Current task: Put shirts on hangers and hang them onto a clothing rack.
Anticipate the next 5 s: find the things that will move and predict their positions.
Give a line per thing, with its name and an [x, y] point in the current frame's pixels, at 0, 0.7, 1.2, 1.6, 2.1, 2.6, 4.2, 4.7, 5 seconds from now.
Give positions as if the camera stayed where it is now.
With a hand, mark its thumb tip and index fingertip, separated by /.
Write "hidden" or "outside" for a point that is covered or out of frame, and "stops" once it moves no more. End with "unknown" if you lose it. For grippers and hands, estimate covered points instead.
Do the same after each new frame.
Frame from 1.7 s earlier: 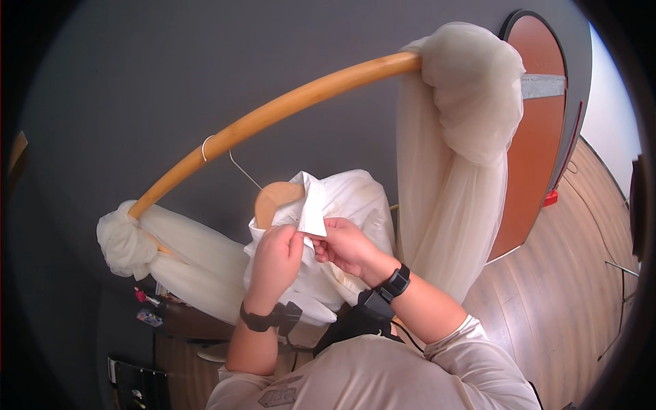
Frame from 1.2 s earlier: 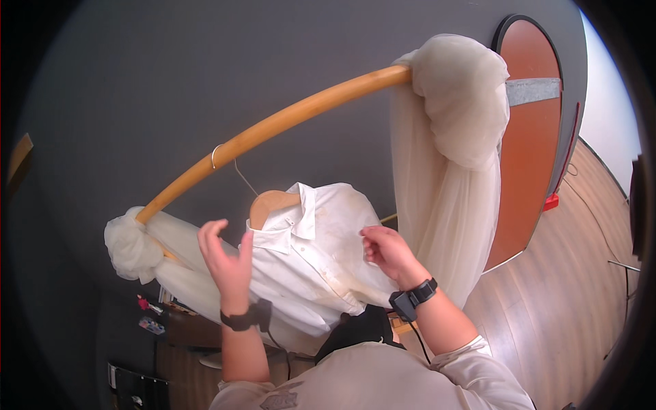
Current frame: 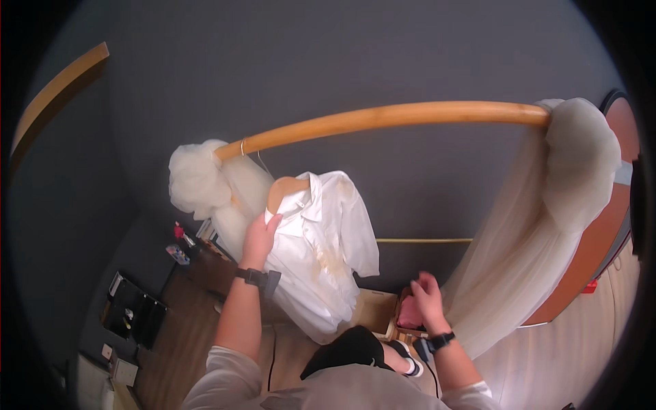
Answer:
white shirt on wooden hanger: [320, 249] [325, 250] [323, 251] [310, 249] [310, 260] [310, 260] hidden hidden hidden
left hand: [279, 216]/[275, 217] [277, 221]/[271, 222] [242, 314]/[241, 309] [257, 285]/[258, 281] [275, 313]/[276, 310] [288, 348]/[296, 340] outside outside unknown
right hand: [414, 283]/[421, 275] [336, 318]/[337, 304] [409, 389]/[417, 394] [321, 214]/[310, 207] [326, 241]/[322, 227] outside outside outside unknown

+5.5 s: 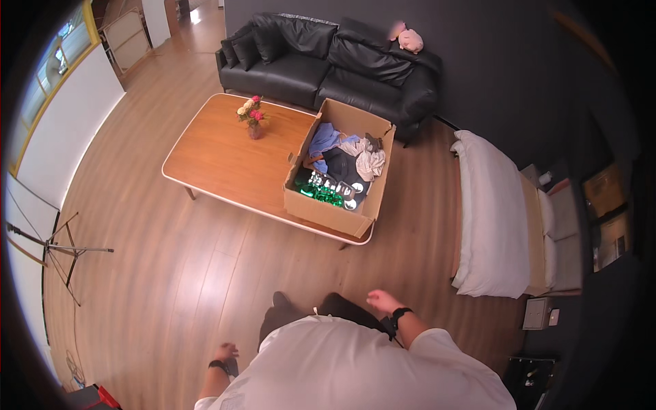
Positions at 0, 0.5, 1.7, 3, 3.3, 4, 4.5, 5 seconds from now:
shiny green bear figurine: [322, 194] [322, 194] [308, 222] [316, 195] [312, 194] [306, 170] [339, 184] [340, 177]
shiny silver bear figurine: [336, 188] [336, 188] [331, 188] [348, 167] [370, 213] [311, 353] [261, 382] [296, 350]
left hand: [233, 343]/[234, 344] [218, 267]/[218, 270] [298, 217]/[288, 214] [302, 192]/[298, 194] [298, 185]/[296, 189] [309, 173]/[307, 173] [369, 191]/[370, 192] [336, 158]/[339, 160]
right hand: [366, 300]/[367, 294] [354, 206]/[360, 205] [349, 197]/[345, 206] [360, 184]/[369, 182] [384, 240]/[388, 243] [300, 361]/[302, 368] [260, 388]/[257, 392] [284, 364]/[285, 365]

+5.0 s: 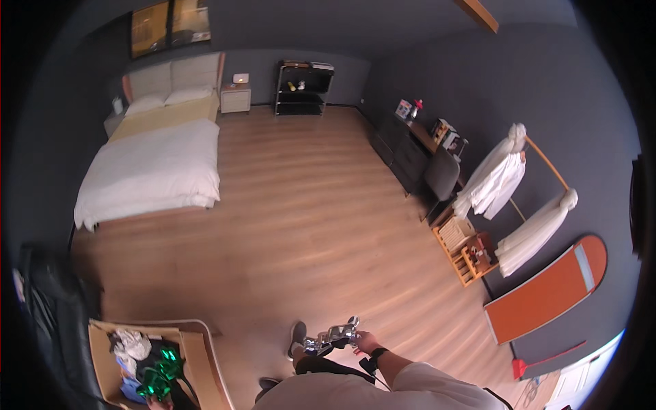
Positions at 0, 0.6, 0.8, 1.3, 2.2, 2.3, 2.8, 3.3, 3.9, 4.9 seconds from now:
shiny green bear figurine: [160, 373] [164, 403] outside outside hidden hidden outside stops
shiny silver bear figurine: [333, 337] [375, 366] [374, 384] outside outside outside outside stops
left hand: [147, 382]/[146, 377] outside outside unknown
right hand: [352, 338]/[353, 335] [388, 365]/[389, 368] [388, 380]/[388, 379] [391, 409]/[393, 409] outside outside outside outside outside [390, 395]/[390, 397]

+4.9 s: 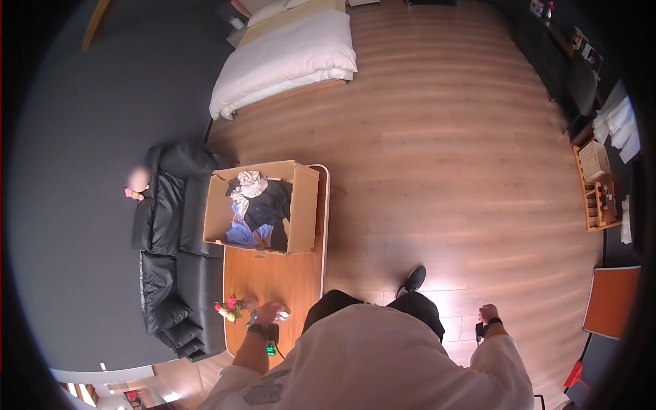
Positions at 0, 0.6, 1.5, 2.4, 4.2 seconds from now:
striped shirt with brown trim: [246, 189] [246, 189] [246, 189] [236, 174] [403, 181]
left hand: [280, 309]/[285, 307] [285, 268]/[286, 277] [294, 248]/[295, 253] [257, 180]/[260, 177] [324, 249]/[325, 246]
right hand: [479, 308]/[478, 310] [448, 252]/[450, 246] [399, 155]/[401, 154] [353, 136]/[357, 137] [462, 186]/[457, 188]

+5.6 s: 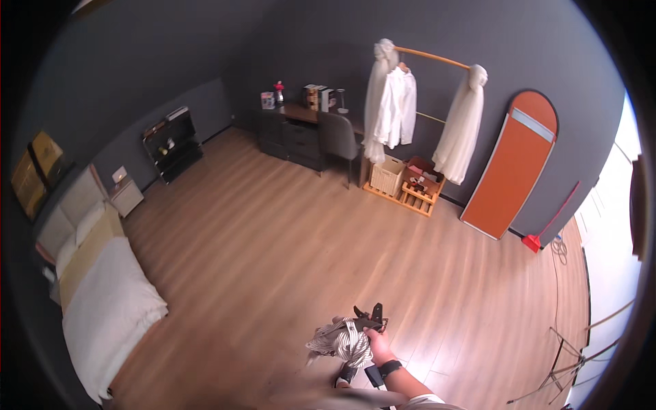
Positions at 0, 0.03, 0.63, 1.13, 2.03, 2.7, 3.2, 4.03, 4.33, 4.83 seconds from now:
striped shirt with brown trim: [345, 338] [351, 333] [413, 272] [326, 217] [364, 171] [405, 153] [401, 144] [428, 114] [429, 112] [424, 108]
black plastic hanger: hidden hidden [275, 234] [340, 171] [382, 167] [423, 154] [454, 139] [430, 110] [435, 112] [435, 100]
left hand: [146, 373]/[144, 371] [147, 369]/[145, 367] [257, 276]/[256, 265] [321, 209]/[324, 185] [355, 174]/[359, 172] [394, 151]/[392, 147] [396, 141]/[395, 141] [427, 112]/[426, 112] [427, 108]/[426, 106] [413, 113]/[411, 109]
right hand: [366, 330]/[367, 319] [372, 325]/[374, 314] [410, 267]/[417, 252] [341, 224]/[324, 207] [371, 170]/[368, 153] [415, 157]/[420, 148] [442, 142]/[442, 138] [432, 113]/[431, 110] [432, 114]/[433, 110] [434, 103]/[434, 102]

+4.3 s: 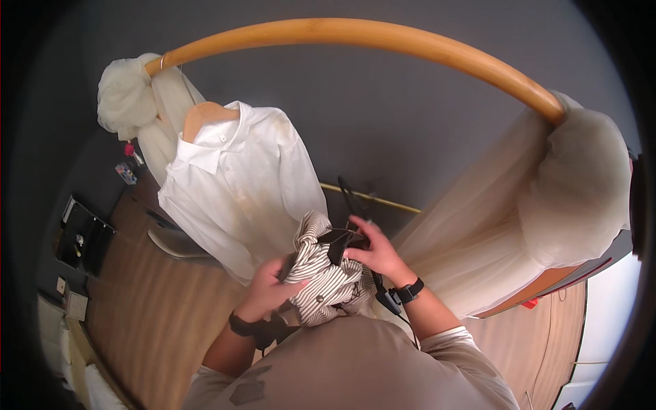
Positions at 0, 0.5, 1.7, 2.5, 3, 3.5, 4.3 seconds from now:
striped shirt with brown trim: [324, 275] [310, 247] [290, 259] [270, 267] [298, 268] [305, 271] [266, 252]
black plastic hanger: [359, 228] [358, 188] [331, 173] [318, 231] [322, 195] [295, 215] [314, 256]
left hand: [309, 283]/[311, 263] [277, 271]/[269, 262] [254, 259]/[262, 245] [246, 263]/[268, 243] [252, 283]/[248, 274] [303, 263]/[304, 254] [253, 225]/[257, 215]
right hand: [346, 250]/[352, 224] [351, 217]/[351, 214] [321, 214]/[323, 200] [325, 251]/[321, 223] [325, 241]/[324, 237] [305, 258]/[301, 249] [349, 281]/[342, 260]

